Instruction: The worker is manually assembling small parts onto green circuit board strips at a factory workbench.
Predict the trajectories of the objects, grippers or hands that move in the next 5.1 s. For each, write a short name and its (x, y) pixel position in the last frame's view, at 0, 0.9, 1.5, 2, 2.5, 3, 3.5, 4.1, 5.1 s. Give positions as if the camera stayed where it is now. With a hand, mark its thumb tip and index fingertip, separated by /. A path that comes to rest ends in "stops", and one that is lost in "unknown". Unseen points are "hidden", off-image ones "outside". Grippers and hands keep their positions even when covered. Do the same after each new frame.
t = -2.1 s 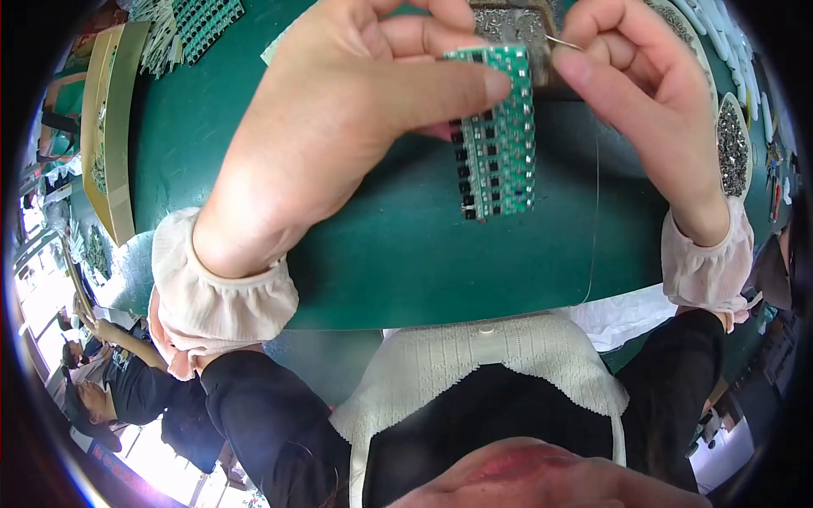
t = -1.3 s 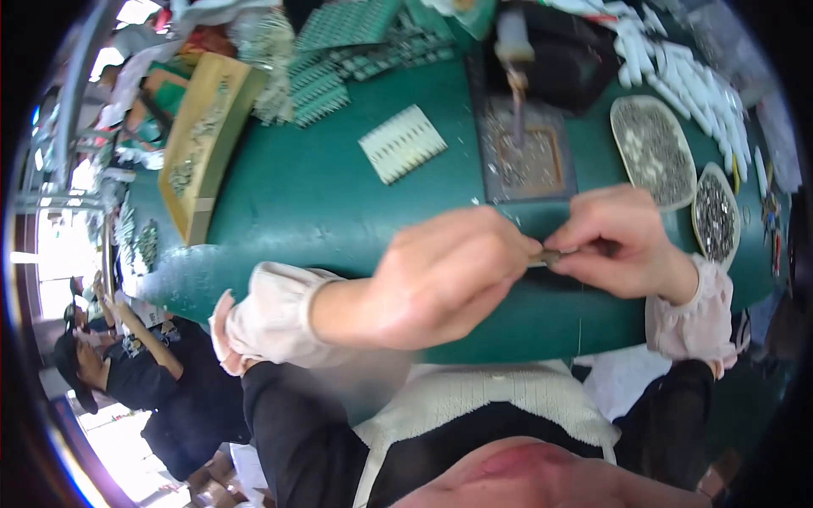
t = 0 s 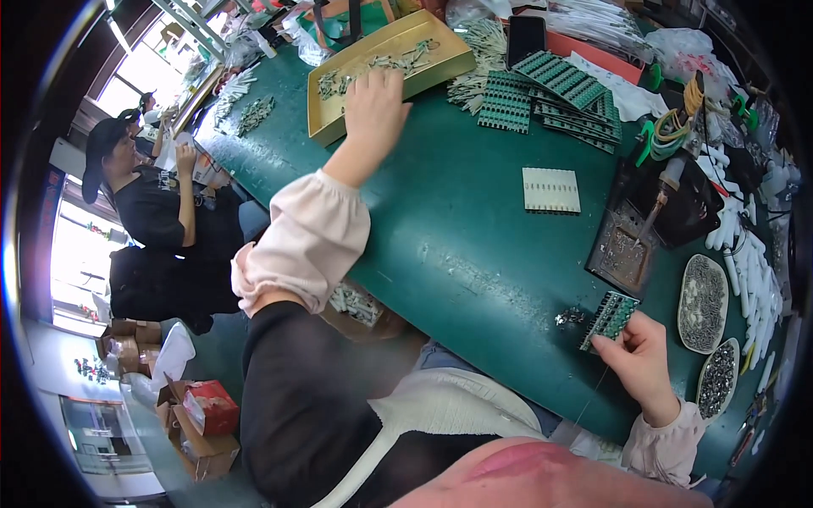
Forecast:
green circuit board panel: (610, 320) (605, 328) (590, 325) (544, 279) (542, 291) (604, 307) (597, 315) (594, 326) (600, 231)
thin solder wire: (597, 385) (596, 389) (640, 397) (674, 401) (684, 391) (638, 329) (608, 344) (610, 361) (640, 324)
shallow yellow cardboard tray: (385, 71) (298, 151) (344, 125) stops
left hand: (401, 103)/(398, 81) (306, 185)/(299, 166) (532, 287)/(550, 254) (528, 274)/(549, 270) (519, 285)/(549, 286) (580, 295)/(592, 292) (574, 302)/(599, 290) (581, 307)/(593, 297) (604, 226)/(616, 236)
right hand: (594, 345)/(599, 340) (592, 351)/(595, 343) (578, 345)/(598, 348) (709, 315)/(719, 308) (710, 304)/(713, 299) (642, 294)/(641, 292) (616, 306)/(617, 299) (616, 317)/(624, 300) (639, 276)/(650, 274)

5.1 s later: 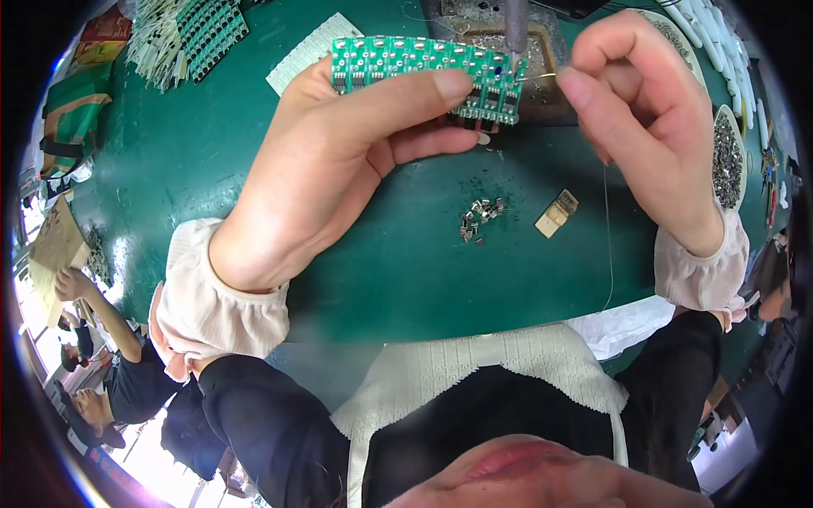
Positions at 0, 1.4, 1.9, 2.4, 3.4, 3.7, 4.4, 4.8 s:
green circuit board panel: (428, 76) (451, 171) (498, 219) (532, 226) (524, 265) (522, 254) (448, 63) (444, 57)
thin solder wire: (606, 184) (681, 176) (681, 186) (595, 241) (596, 237) (588, 217) (602, 181) (598, 182)
left hand: (427, 66)/(467, 60) (476, 178)/(464, 169) (475, 208)/(486, 194) (485, 215)/(506, 196) (488, 241)/(513, 211) (479, 242)/(504, 213) (443, 58)/(471, 44) (408, 60)/(439, 45)
right hand: (559, 97)/(578, 87) (665, 86)/(670, 82) (658, 68)/(659, 62) (575, 150)/(573, 134) (556, 216)/(565, 191) (561, 153)/(558, 104) (580, 95)/(596, 85) (582, 90)/(595, 81)

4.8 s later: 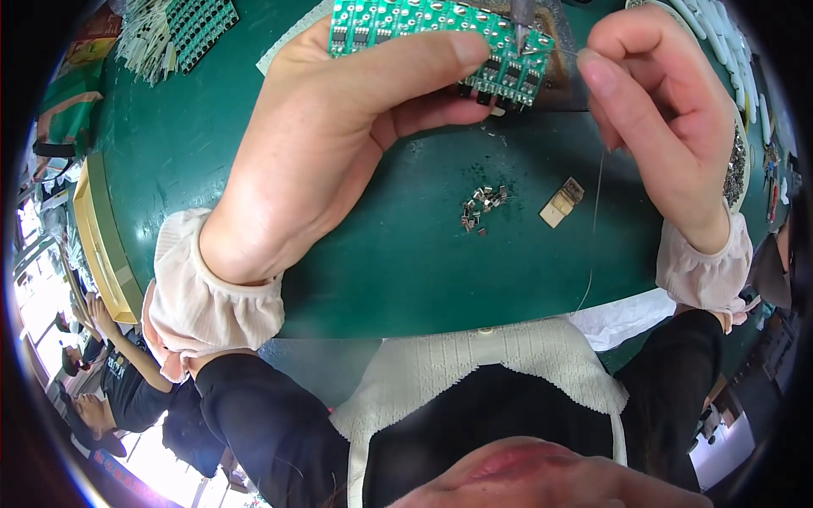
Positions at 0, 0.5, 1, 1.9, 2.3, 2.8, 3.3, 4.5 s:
green circuit board panel: (440, 41) (444, 64) (477, 190) (536, 198) (533, 214) (530, 232) (466, 87) (460, 74)
thin solder wire: (600, 171) (655, 181) (682, 177) (637, 204) (596, 231) (594, 231) (609, 180) (628, 177)
left hand: (402, 44)/(434, 30) (458, 62)/(476, 45) (484, 199)/(486, 180) (471, 217)/(504, 188) (474, 220)/(511, 188) (477, 242)/(520, 206) (471, 99)/(471, 88) (461, 74)/(465, 64)
right hand: (583, 77)/(597, 68) (625, 40)/(637, 45) (658, 50)/(660, 44) (602, 109)/(596, 91) (562, 200)/(559, 185) (554, 212)/(569, 196) (585, 99)/(600, 99) (602, 42)/(612, 42)

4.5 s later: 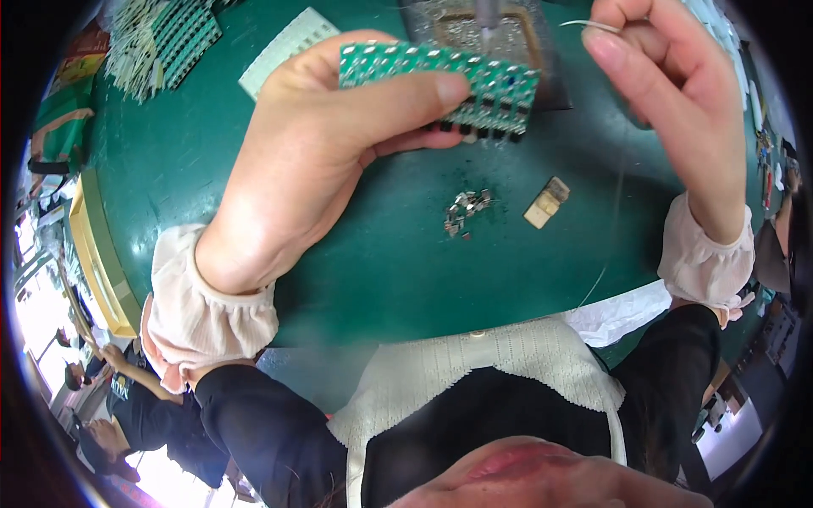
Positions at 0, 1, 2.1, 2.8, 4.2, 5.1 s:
green circuit board panel: (440, 81) (493, 222) (515, 219) (460, 78) (466, 105) (532, 212)
thin solder wire: (620, 178) (675, 172) (584, 230) (609, 186) (650, 184) (652, 170)
left hand: (440, 81)/(445, 70) (469, 224)/(492, 206) (461, 234)/(499, 197) (436, 55)/(459, 54) (458, 99)/(461, 88) (465, 221)/(511, 195)
right hand: (588, 40)/(598, 39) (642, 34)/(639, 28) (539, 196)/(533, 171) (565, 89)/(584, 75) (634, 36)/(644, 44) (634, 49)/(630, 43)

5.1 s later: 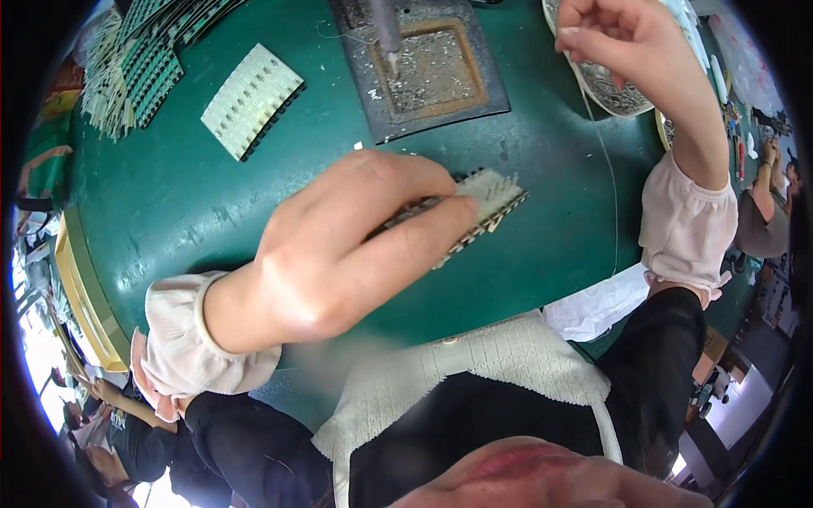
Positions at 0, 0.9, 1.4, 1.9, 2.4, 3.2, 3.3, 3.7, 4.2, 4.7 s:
green circuit board panel: (476, 210) (467, 212) (471, 238) (403, 105) (396, 81) (424, 151) (429, 176) (440, 205) (471, 187) (468, 204)
thin solder wire: (606, 152) (524, 215) (537, 222) (549, 170) (550, 185) (634, 133) (636, 141) (637, 148) (578, 201) (532, 221)
left hand: (415, 227)/(452, 196) (409, 234)/(433, 199) (419, 247)/(444, 220) (368, 107)/(369, 103) (310, 82)/(339, 62) (388, 148)/(386, 140) (401, 184)/(394, 166) (413, 224)/(419, 209) (396, 217)/(432, 190) (407, 208)/(432, 187)
right hand: (571, 36)/(567, 31) (498, 189)/(492, 171) (504, 211)/(506, 186) (491, 96)/(497, 90) (509, 71)/(502, 47) (607, 17)/(609, 17) (599, 28)/(602, 24) (598, 33)/(604, 34) (523, 123)/(519, 102) (493, 187)/(480, 162)

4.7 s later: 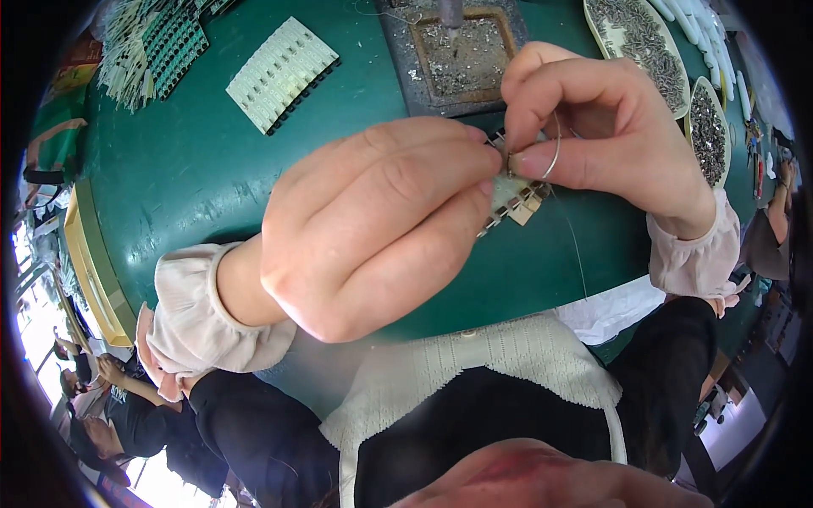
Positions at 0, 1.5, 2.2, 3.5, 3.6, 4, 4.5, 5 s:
green circuit board panel: (506, 193) (504, 198) (455, 72) (500, 158) (501, 187) (509, 180) (510, 157) (504, 182)
thin solder wire: (567, 216) (571, 215) (602, 182) (579, 201) (566, 206) (580, 212) (577, 194) (584, 202)
left hand: (440, 192)/(473, 171) (441, 200)/(478, 178) (374, 61)/(393, 62) (420, 172)/(457, 154) (432, 208)/(469, 186) (434, 195)/(471, 163) (436, 208)/(465, 168) (442, 199)/(469, 170)
right hand: (529, 178)/(519, 152) (528, 188)/(531, 161) (561, 82)/(559, 47) (544, 98)/(537, 69) (529, 162)/(518, 129) (529, 159)/(524, 139) (547, 126)/(537, 109) (524, 164)/(515, 143)

